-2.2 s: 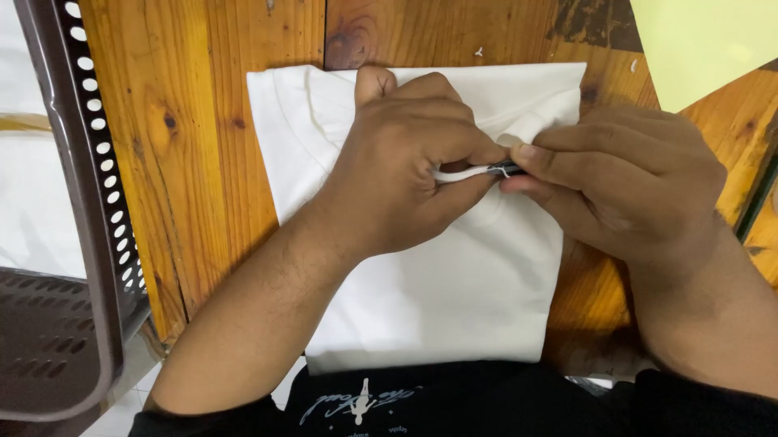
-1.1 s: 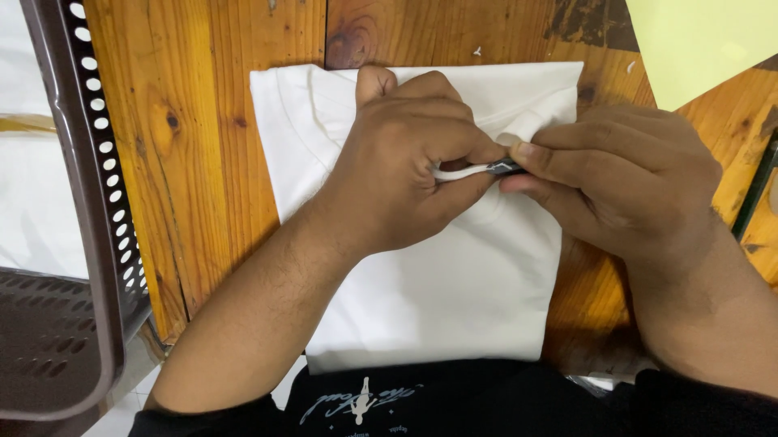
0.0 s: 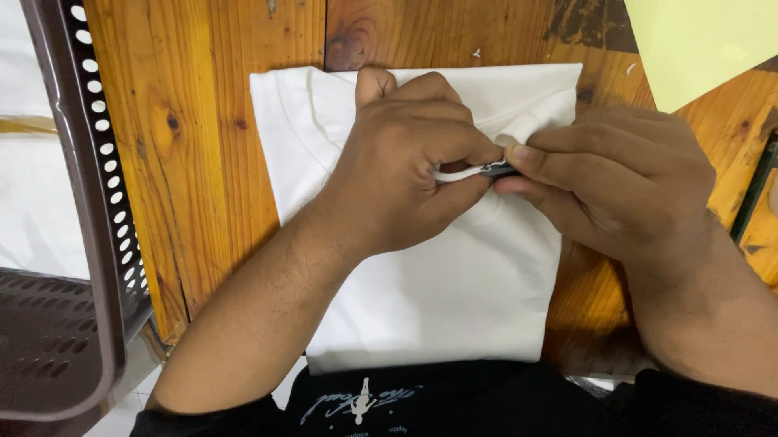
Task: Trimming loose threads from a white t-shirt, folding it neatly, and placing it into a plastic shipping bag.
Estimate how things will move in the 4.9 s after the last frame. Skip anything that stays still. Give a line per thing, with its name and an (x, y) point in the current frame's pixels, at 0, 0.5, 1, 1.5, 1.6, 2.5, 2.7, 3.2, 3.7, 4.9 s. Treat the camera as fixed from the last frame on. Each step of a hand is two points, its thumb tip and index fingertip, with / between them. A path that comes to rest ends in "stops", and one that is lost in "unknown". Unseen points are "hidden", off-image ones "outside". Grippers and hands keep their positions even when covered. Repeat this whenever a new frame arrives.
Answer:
black thread snips: (506, 170) (505, 169) (506, 170) (519, 159) (526, 149) (594, 168) (577, 165) (567, 151) (634, 149) (602, 177)
left hand: (504, 167)/(494, 172) (508, 168)/(490, 176) (509, 169)/(492, 177) (512, 170)/(496, 173) (519, 171)/(495, 171) (454, 72)/outside (460, 92)/(484, 81) (441, 144)/outside (406, 144)/(444, 117) (440, 177)/(445, 141)
right hand: (494, 186)/(524, 159) (492, 186)/(519, 160) (491, 185)/(518, 163) (507, 180)/(539, 152) (513, 165)/(544, 142) (539, 146)/(570, 163) (522, 139)/(570, 166) (507, 155)/(536, 76) (535, 187)/(557, 109) (552, 138)/(541, 134)

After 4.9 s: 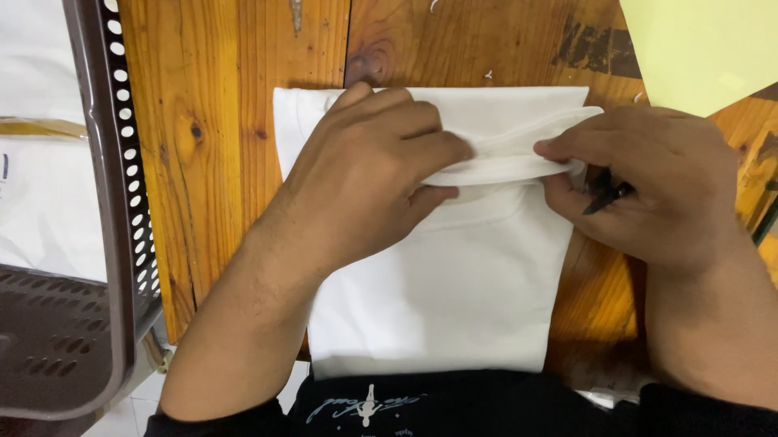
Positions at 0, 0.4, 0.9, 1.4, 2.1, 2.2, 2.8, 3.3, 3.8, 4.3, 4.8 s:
black thread snips: (608, 194) (622, 168) (620, 169) (589, 187) (634, 123) (624, 120) (618, 135) (650, 327) hidden hidden hidden
left hand: (453, 190)/(460, 156) (490, 207)/(470, 198) (469, 197)/(461, 190) (398, 183)/(392, 147) (303, 143)/(321, 77) (288, 120)/(312, 56) (299, 150)/(285, 115) (410, 259)/(417, 220) outside/(668, 388) (661, 405)/(650, 403) (658, 374)/(656, 369)
right hand: (560, 155)/(550, 151) (533, 186)/(558, 141) (527, 176)/(555, 139) (566, 159)/(587, 174) (583, 103)/(589, 75) (578, 103)/(594, 72) (577, 128)/(602, 107) (650, 307)/(592, 261) (508, 217)/(508, 185) (483, 230)/(518, 200) (468, 222)/(569, 171)

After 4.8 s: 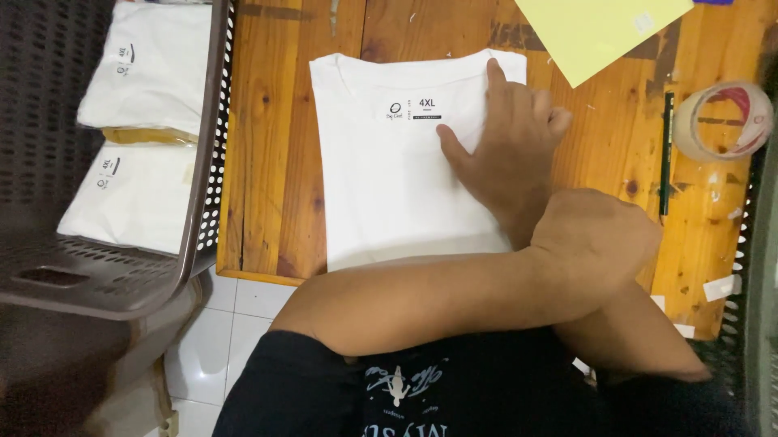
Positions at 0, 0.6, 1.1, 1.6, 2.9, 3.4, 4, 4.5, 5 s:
white t-shirt: (419, 182) (419, 182) (419, 182) (419, 182) (431, 167) (429, 176) (425, 185) stops
left hand: (608, 242)/(613, 250) (603, 241)/(610, 260) (609, 249)/(608, 269) (611, 220)/(620, 196) (341, 258)/(325, 221) (347, 264)/(329, 238) (388, 139)/(363, 73) (345, 103)/(291, 59) (334, 100)/(325, 68)
right hand: (441, 127)/(492, 66) (430, 131)/(489, 66) (431, 134)/(493, 64) (432, 139)/(492, 67) (586, 143)/(610, 115) (481, 267)/(523, 195) (450, 162)/(468, 92) (474, 165)/(527, 107) (478, 144)/(514, 142)

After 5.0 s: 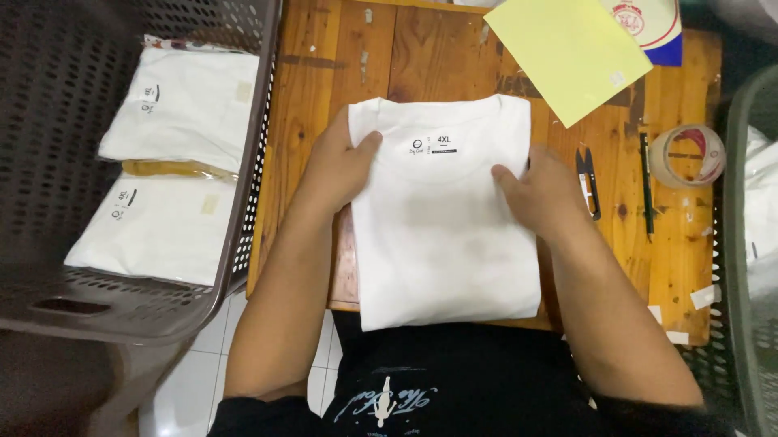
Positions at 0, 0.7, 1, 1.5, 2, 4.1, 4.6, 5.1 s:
white t-shirt: (444, 212) (405, 177) (433, 181) (435, 184) (442, 190) (459, 117) (454, 89) (463, 35)
left hand: (378, 135)/(366, 109) (390, 280)/(378, 248) (449, 351)/(468, 316) (355, 251)/(340, 225) (372, 282)/(373, 256) outside outside outside
right hand: (495, 173)/(523, 172) (382, 70)/(385, 71) (375, 189)/(348, 211) (492, 314)/(470, 246) (536, 286)/(513, 272) unknown

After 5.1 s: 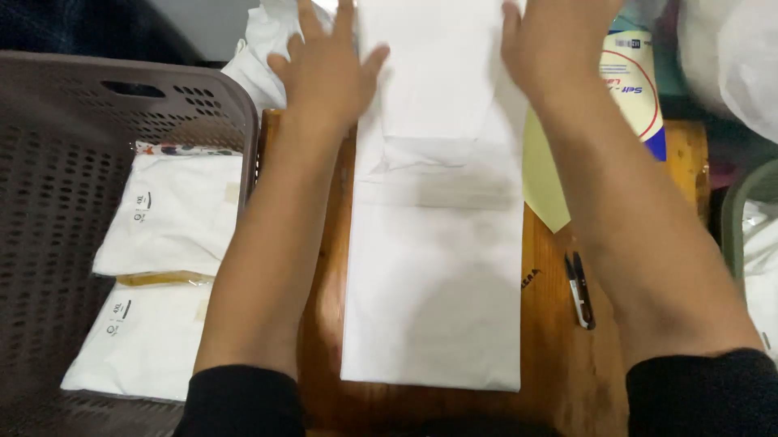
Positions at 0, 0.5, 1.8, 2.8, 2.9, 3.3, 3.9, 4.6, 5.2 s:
white t-shirt: (438, 170) (441, 182) (441, 207) (436, 212) (445, 227) (452, 233) stops
left hand: (383, 56)/(348, 8) (429, 302)/(408, 248) (383, 268)/(363, 248) (389, 408)/(405, 372) outside/(427, 389) (488, 382)/(481, 342) (482, 382)/(475, 344) (482, 376)/(473, 337) (483, 375)/(475, 337)
right hand: (498, 36)/outside (445, 330)/(457, 271) (512, 266)/(513, 224) (502, 398)/(473, 348) outside outside (635, 234)/(661, 217) (730, 279)/outside unknown

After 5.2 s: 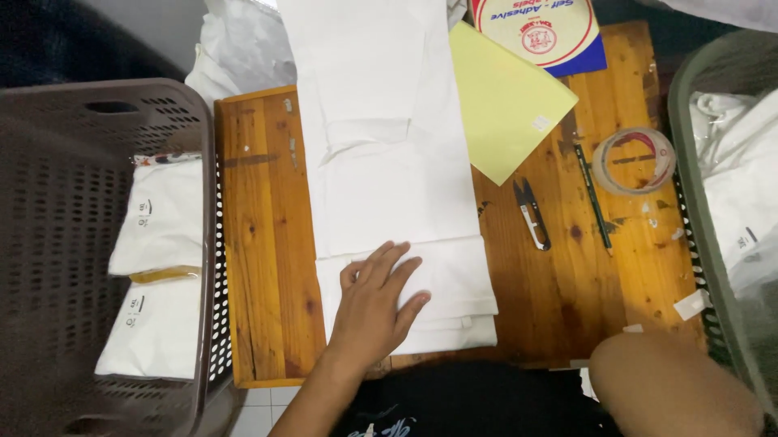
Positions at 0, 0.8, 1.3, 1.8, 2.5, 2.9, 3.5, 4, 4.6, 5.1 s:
white t-shirt: (387, 170) (387, 170) (387, 170) (387, 170) (387, 170) (387, 170) (387, 170) (387, 170) (387, 170) (396, 208)
yellow label backing sheet: (508, 103) (546, 91) (449, 140) (409, 134) (325, 168) (296, 171) (303, 171) (313, 174) (515, 87) (532, 134)
small white sticker label: hidden (572, 109) (467, 187) (429, 217) (460, 137) (419, 136) (415, 142) (431, 140) hidden hidden
left hand: (427, 295)/(420, 264) (439, 289)/(434, 256) (421, 208)/(393, 172) (393, 216)/(341, 178) (304, 211)/(247, 200) (272, 212)/(216, 206) (281, 213)/(222, 205) (291, 214)/(232, 207) (413, 252)/(376, 195) (334, 333)/(322, 302)

